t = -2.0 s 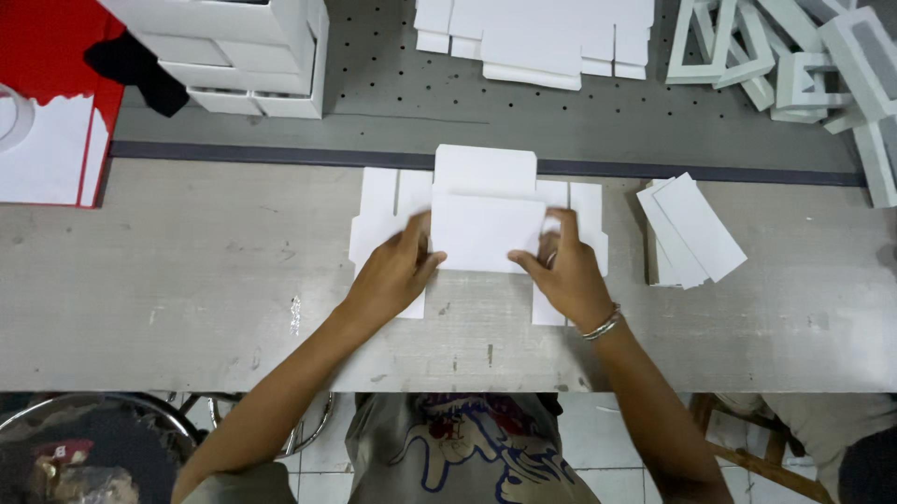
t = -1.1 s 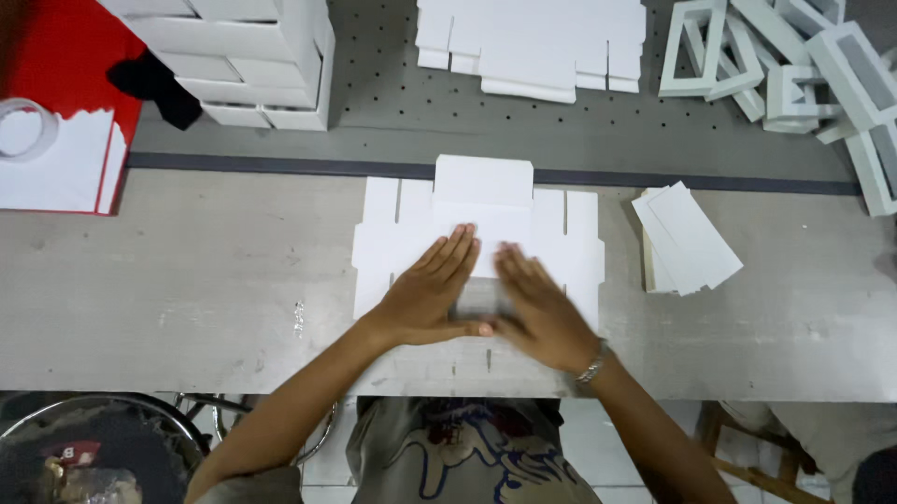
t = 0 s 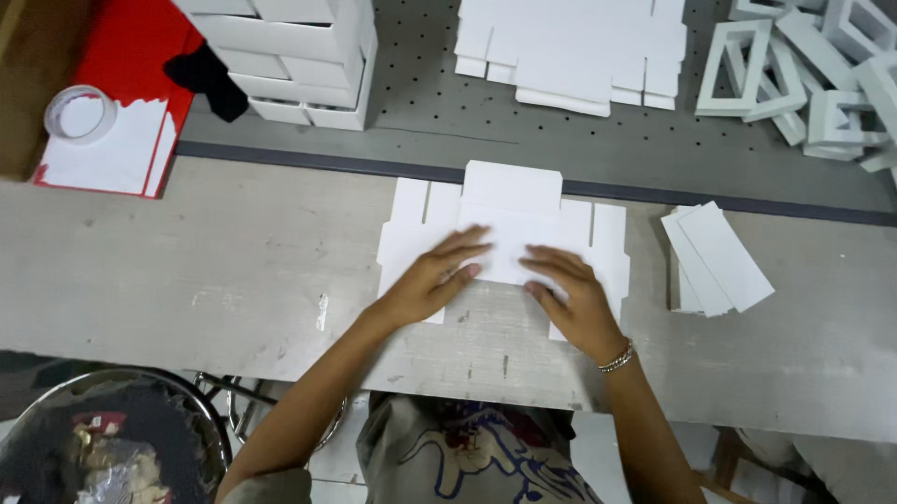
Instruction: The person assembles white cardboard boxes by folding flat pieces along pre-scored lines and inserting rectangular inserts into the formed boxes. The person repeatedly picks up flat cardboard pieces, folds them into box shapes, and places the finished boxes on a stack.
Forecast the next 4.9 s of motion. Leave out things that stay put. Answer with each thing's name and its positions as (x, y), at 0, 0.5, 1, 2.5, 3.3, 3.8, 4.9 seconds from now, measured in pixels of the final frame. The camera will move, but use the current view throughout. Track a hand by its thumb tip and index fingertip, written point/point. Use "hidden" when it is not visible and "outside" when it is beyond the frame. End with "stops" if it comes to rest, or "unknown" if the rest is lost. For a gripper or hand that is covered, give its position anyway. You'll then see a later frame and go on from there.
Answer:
flat white die-cut cardboard box blank: (505, 256) (503, 255) (504, 252) (497, 250) (493, 253) (494, 253) (482, 254)
left hand: (478, 271)/(495, 245) (464, 321)/(476, 301) (470, 306)/(479, 277) (477, 309)/(481, 280) (472, 280)/(500, 243) (507, 353)/(494, 242) (475, 330)/(482, 331)
right hand: (526, 283)/(520, 259) (547, 325)/(534, 312) (534, 309)/(528, 275) (515, 308)/(509, 279) (516, 270)/(526, 250) (482, 324)/(500, 253) (579, 241)/(564, 216)

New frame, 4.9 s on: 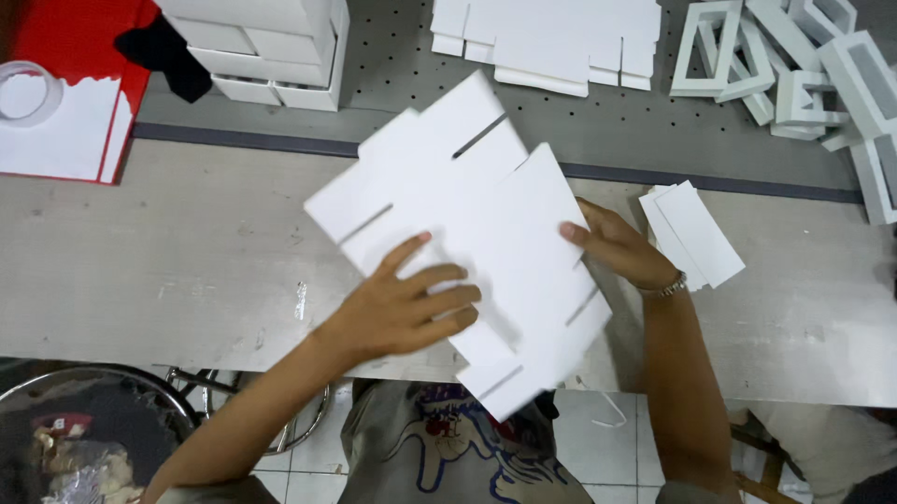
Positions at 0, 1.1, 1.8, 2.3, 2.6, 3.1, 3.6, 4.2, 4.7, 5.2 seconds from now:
left hand: (462, 314)/(469, 315) (438, 313)/(474, 319) (423, 287)/(452, 268) (436, 251)/(432, 217) (438, 250)/(430, 209) (449, 305)/(459, 238) (445, 258)/(445, 248) (438, 288)/(453, 259) (461, 344)/(452, 277) (460, 372)/(454, 277)
right hand: (562, 222)/(546, 198) (505, 345)/(489, 275) (525, 287)/(504, 268) (511, 254)/(535, 204) (499, 261)/(499, 223) (438, 351)/(460, 238) (521, 256)/(530, 248) (509, 291)/(507, 258) (499, 330)/(502, 286) (464, 333)/(462, 283)

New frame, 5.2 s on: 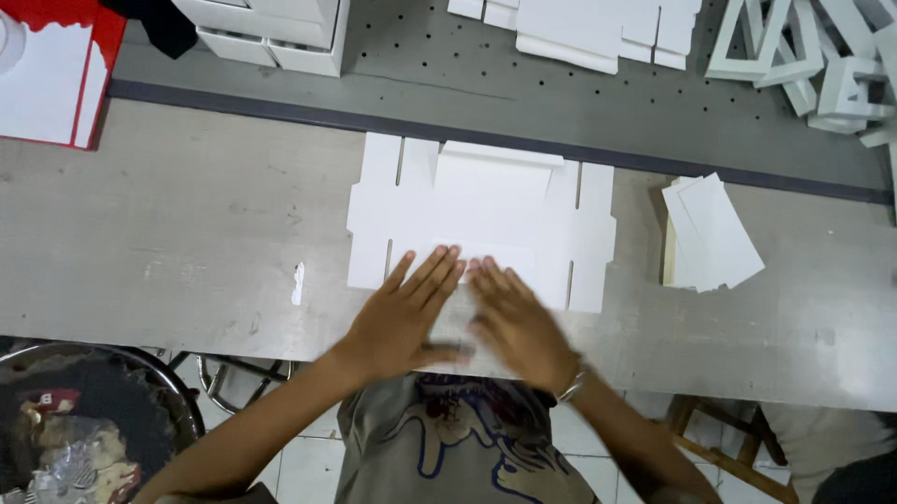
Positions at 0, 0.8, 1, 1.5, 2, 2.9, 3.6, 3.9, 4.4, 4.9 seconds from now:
flat white die-cut cardboard box blank: (482, 223) (483, 226) (483, 229) (483, 231) (483, 230) (498, 258) (503, 216) (505, 217) (517, 250) (517, 255)
left hand: (467, 370)/(463, 270) (453, 252)/(458, 245) (460, 243)/(470, 211) (489, 314)/(480, 208) (491, 312)/(475, 203) (466, 298)/(480, 277) (440, 279)/(445, 239) (451, 274)/(458, 262) (450, 410)/(481, 315) (462, 350)/(471, 312)
right hand: (471, 327)/(471, 275) (504, 262)/(496, 243) (506, 246)/(500, 218) (459, 324)/(488, 231) (488, 332)/(517, 236) (561, 209)/(567, 197) (561, 245)/(597, 230) (502, 377)/(488, 289) (516, 390)/(503, 300) (545, 353)/(522, 301)

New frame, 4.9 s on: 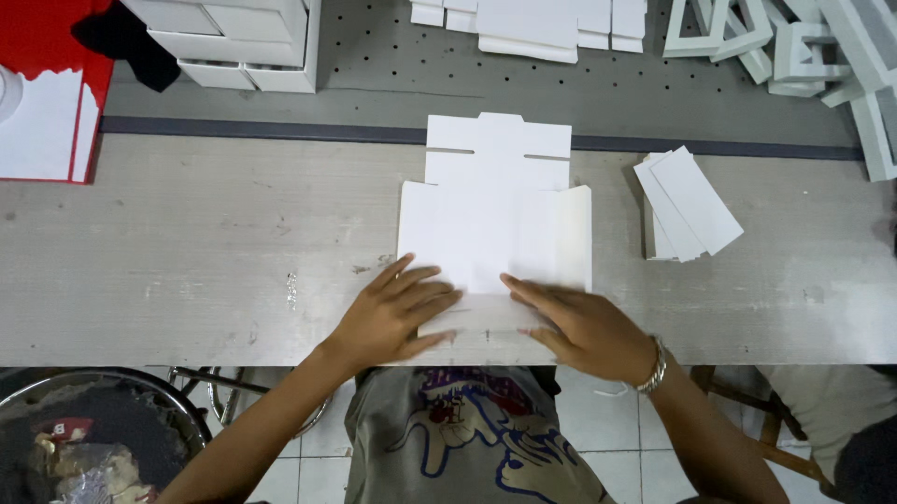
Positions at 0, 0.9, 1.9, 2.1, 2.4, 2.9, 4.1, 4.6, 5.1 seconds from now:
flat white die-cut cardboard box blank: (495, 239) (475, 208) (475, 190) (480, 175) (482, 166) (480, 165) (482, 165) (481, 161) (484, 181)
left hand: (451, 336)/(457, 300) (451, 258)/(464, 250) (448, 229)/(457, 204) (448, 276)/(458, 267) (446, 270)/(456, 257) (453, 273)/(460, 240) (464, 199)/(480, 166) (503, 231)/(488, 149) (472, 237)/(480, 222)
right hand: (531, 330)/(504, 283) (521, 247)/(508, 238) (506, 237)/(511, 210) (513, 291)/(500, 269) (508, 277)/(493, 260) (492, 266)/(492, 244) (492, 205)/(489, 160) (457, 210)/(460, 154) (537, 216)/(524, 171)

